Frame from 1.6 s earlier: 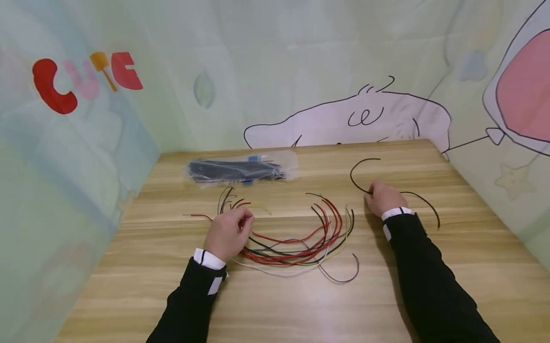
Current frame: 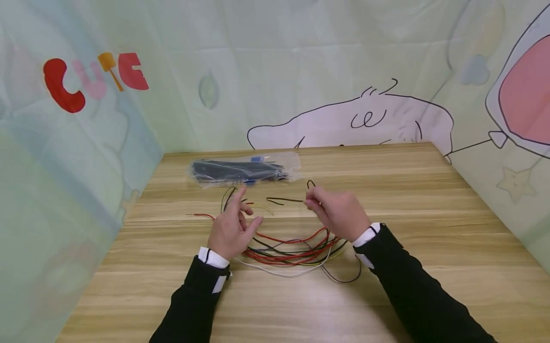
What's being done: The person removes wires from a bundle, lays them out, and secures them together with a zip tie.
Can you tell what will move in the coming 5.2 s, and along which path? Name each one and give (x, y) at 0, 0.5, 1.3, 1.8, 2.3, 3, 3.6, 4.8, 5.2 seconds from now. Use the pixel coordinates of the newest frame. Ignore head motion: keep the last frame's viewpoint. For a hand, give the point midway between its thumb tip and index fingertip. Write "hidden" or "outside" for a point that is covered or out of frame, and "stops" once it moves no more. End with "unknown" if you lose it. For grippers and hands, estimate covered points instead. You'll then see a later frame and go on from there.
single black wire: (301, 201) (283, 222) (273, 214) (273, 215) (272, 214) (271, 206) (275, 201) (280, 251) (280, 253)
left hand: (261, 203) (279, 223) (260, 217) (257, 218) (257, 219) (248, 216) (245, 208) (232, 213) (236, 219)
right hand: (313, 202) (295, 222) (305, 211) (308, 212) (317, 208) (337, 197) (351, 186) (341, 221) (338, 222)

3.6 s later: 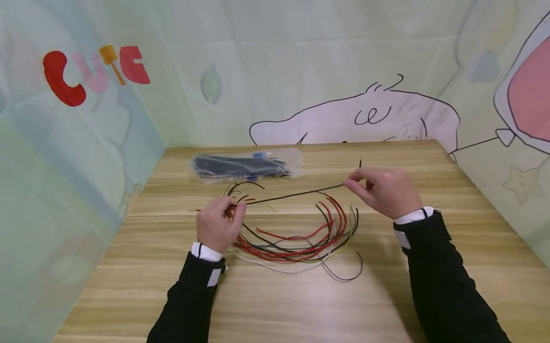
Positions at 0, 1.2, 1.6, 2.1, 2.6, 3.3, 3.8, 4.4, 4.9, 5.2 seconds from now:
single black wire: (277, 198) (281, 248) (281, 250) hidden hidden hidden hidden hidden hidden hidden
black zip tie: hidden hidden hidden hidden hidden hidden (285, 170) (294, 170) (308, 165) (319, 160)
left hand: (247, 205) (233, 209) (237, 215) (239, 209) (253, 208) stops
right hand: (354, 184) (343, 219) (340, 220) (335, 207) (313, 180) (299, 176) (297, 175) (330, 166) (367, 156) (378, 151)

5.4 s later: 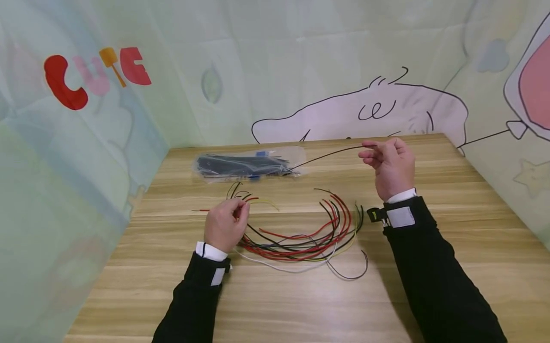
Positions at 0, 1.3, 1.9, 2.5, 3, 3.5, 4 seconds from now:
black zip tie: (323, 157) (277, 195) (274, 196) (259, 214) (274, 207) (280, 206) (275, 197)
left hand: (254, 207) (252, 196) (247, 197) (241, 193) (263, 201) (272, 185) (274, 175)
right hand: (383, 147) (335, 179) (352, 181) (314, 207) (303, 225) (307, 228) (303, 234)

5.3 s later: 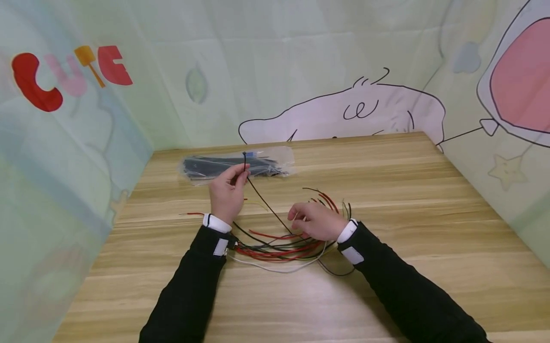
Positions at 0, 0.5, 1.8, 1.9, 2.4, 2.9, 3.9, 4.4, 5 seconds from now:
black zip tie: (266, 205) (278, 207) (290, 221) (291, 225) (294, 236) (295, 242) (296, 249) (300, 248) (302, 247)
left hand: (255, 168) (274, 178) (293, 191) (295, 194) (300, 204) (302, 209) (303, 214) stops
right hand: (297, 222) (297, 226) (295, 226) (296, 228) (308, 260) (311, 273) (318, 271) (308, 274) (306, 275)

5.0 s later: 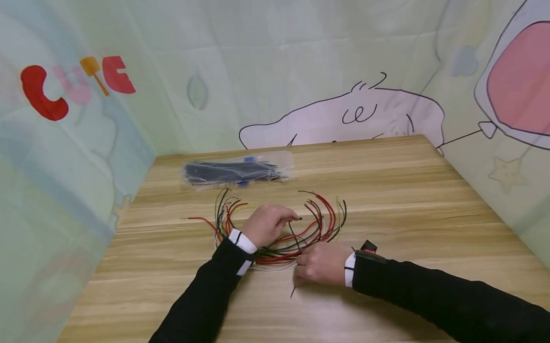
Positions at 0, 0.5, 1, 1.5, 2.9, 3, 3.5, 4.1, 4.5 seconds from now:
right hand: (305, 278) (308, 274) (304, 268) (298, 252) (295, 230) (296, 230) (298, 228) stops

